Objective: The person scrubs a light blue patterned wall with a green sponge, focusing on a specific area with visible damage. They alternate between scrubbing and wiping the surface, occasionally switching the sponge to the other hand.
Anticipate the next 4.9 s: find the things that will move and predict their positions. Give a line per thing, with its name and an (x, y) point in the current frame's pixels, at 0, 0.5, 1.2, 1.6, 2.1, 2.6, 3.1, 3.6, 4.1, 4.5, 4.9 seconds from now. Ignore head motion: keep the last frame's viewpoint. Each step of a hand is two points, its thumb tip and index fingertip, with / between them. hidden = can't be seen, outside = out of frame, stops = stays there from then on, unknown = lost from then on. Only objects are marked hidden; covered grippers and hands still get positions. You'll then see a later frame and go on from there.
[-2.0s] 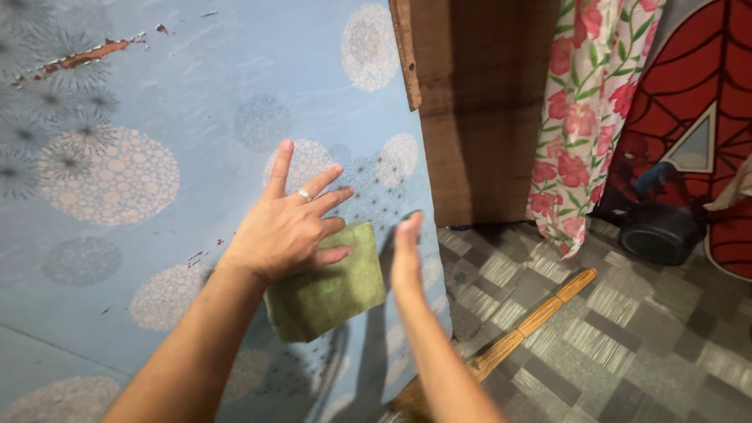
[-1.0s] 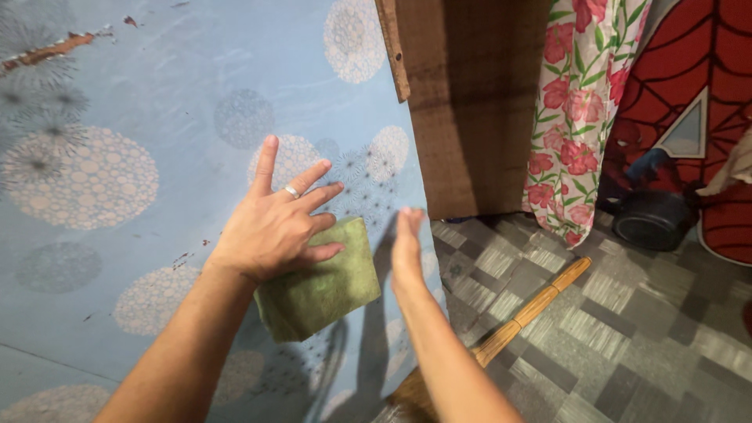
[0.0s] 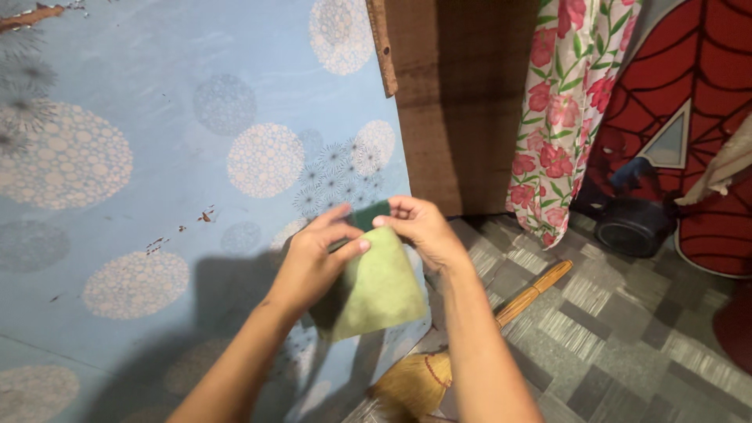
light green sponge: (371, 286) (383, 236) (387, 192) (344, 132) (415, 263) (390, 144) (417, 267) (343, 293) (336, 330) (337, 343) (325, 321)
dark green scouring pad: (369, 216) (321, 180) (305, 167) (215, 176) (194, 207) (205, 211) (204, 216) (248, 297) (357, 255) (415, 233) (413, 232)
left hand: (365, 244)/(364, 235) (340, 198)/(339, 201) (336, 194)/(314, 171) (229, 213)/(206, 191) (169, 239)/(176, 215) (178, 240)/(189, 211) (176, 250)/(186, 222) (285, 318)/(252, 293) (302, 347)/(319, 335) (303, 361)/(321, 346) (316, 353)/(314, 335)
right hand: (385, 222)/(382, 212) (450, 180)/(399, 195) (401, 175)/(422, 137) (321, 135)/(416, 84) (418, 257)/(456, 242) (396, 130)/(448, 113) (421, 260)/(453, 250) (350, 285)/(401, 234) (375, 310)/(361, 304) (408, 242)/(413, 233) (395, 230)/(413, 224)

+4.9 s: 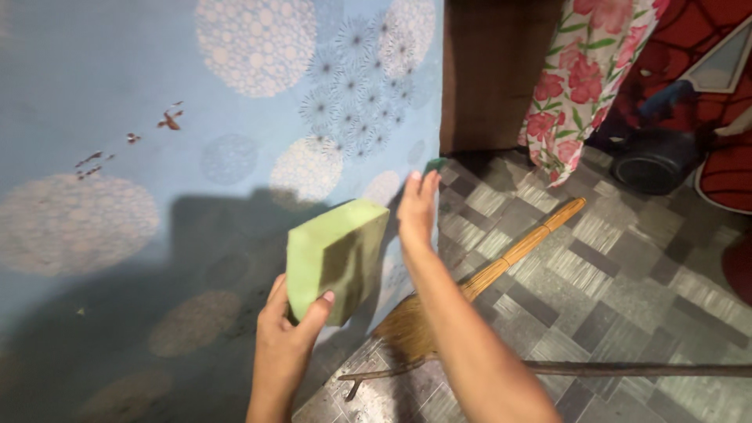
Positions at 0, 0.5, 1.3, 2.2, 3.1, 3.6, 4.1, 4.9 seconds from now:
light green sponge: (336, 262) (324, 262) (326, 269) (321, 271) (309, 300) (358, 292) (360, 284) (433, 238)
dark green scouring pad: (434, 169) (428, 170) (429, 181) (431, 178) (367, 152) (330, 212) (318, 245) (345, 267)
left hand: (327, 296)/(324, 277) (316, 294)/(314, 280) (317, 300)/(313, 281) (308, 297)/(301, 277) (267, 320)/(275, 289) (309, 309)/(322, 269) (341, 293)/(334, 272) (360, 305)/(350, 279)
right hand: (415, 166)/(433, 161) (420, 177)/(436, 175) (426, 181)/(438, 183) (414, 180)/(431, 175) (367, 170)/(372, 159) (349, 228)/(341, 219) (386, 290)/(412, 251) (429, 222)/(435, 218)

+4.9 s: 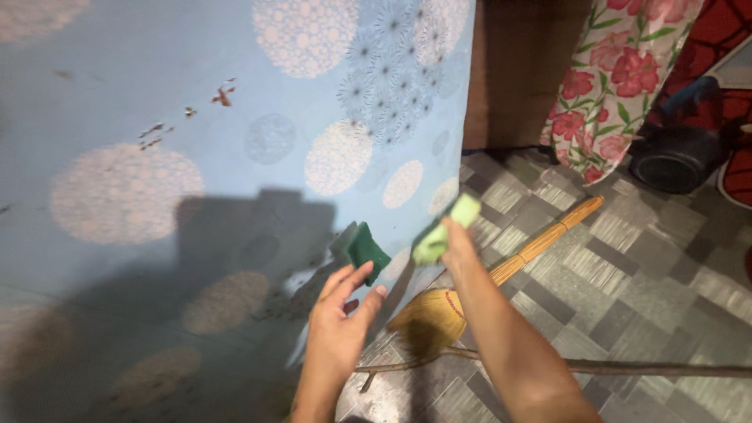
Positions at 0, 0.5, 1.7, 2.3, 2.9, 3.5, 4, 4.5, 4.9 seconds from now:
light green sponge: (447, 229) (316, 231) (263, 356) (224, 364) (211, 354) (183, 351) (179, 353) (171, 353) (168, 355)
dark green scouring pad: (365, 251) (199, 253) (358, 84) (289, 166) (361, 117) (344, 128) (224, 157) (167, 127) (166, 152)
left hand: (381, 290)/(370, 264) (209, 298)/(210, 272) (211, 334)/(228, 317) (174, 341)/(186, 321) (179, 343)/(163, 324) (150, 351)/(135, 329) (150, 353)/(134, 329) (141, 354)/(124, 331) (143, 356)/(125, 331)
right hand: (444, 212)/(449, 209) (325, 269)/(338, 203) (351, 113)/(378, 63) (279, 192)/(325, 140) (328, 146)/(371, 110) (303, 156)/(354, 120) (196, 194)/(242, 121) (136, 210)/(193, 134) (141, 217)/(190, 136)

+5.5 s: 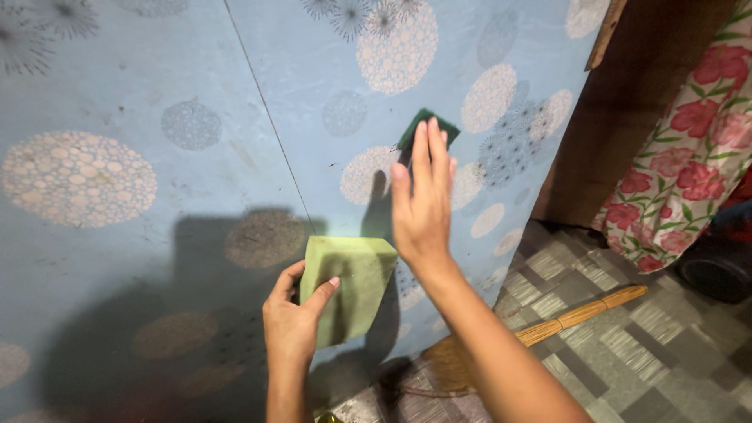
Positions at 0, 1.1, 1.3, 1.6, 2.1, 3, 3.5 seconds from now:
light green sponge: (347, 287) (337, 304) (325, 314) (317, 321) (317, 321) (310, 322) (321, 324)
dark green scouring pad: (428, 133) (405, 143) (338, 161) (341, 211) (344, 210) (348, 230) (354, 184)
left hand: (334, 282)/(316, 264) (327, 295)/(307, 275) (321, 303)/(301, 281) (316, 310)/(300, 286) (312, 312)/(297, 287) (306, 316)/(288, 289) (309, 323)/(291, 293)
right hand: (409, 158)/(433, 118) (368, 178)/(398, 133) (308, 217)/(322, 169) (304, 247)/(316, 194) (315, 247)/(325, 197) (316, 267)/(325, 218) (327, 230)/(341, 178)

